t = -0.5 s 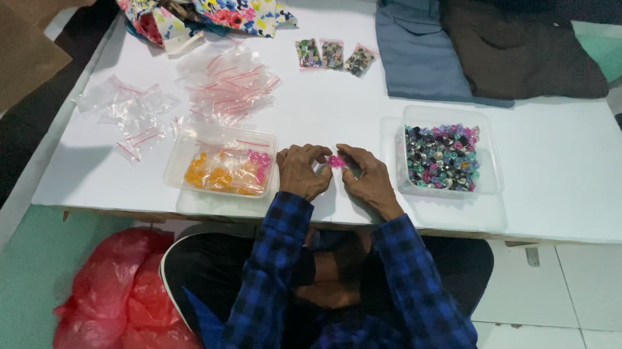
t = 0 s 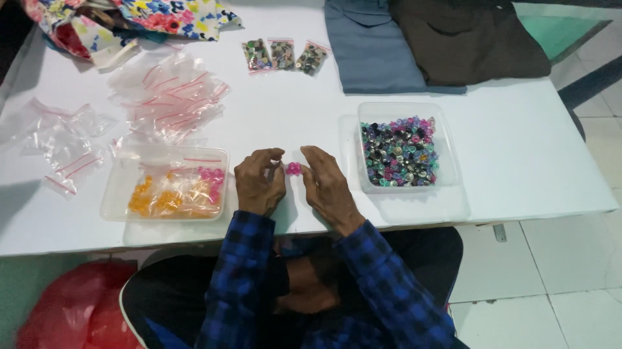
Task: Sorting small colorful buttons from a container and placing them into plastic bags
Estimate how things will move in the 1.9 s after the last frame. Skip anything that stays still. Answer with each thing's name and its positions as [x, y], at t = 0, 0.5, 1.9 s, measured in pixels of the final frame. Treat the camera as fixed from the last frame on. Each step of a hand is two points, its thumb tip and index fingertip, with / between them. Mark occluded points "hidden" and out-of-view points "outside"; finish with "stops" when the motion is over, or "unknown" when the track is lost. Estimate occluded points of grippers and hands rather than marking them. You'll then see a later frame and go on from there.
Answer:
left hand: [276, 167]/[284, 153] [354, 128]/[370, 117] [373, 122]/[383, 118]
right hand: [306, 166]/[302, 149] [370, 142]/[367, 136] [383, 137]/[384, 133]

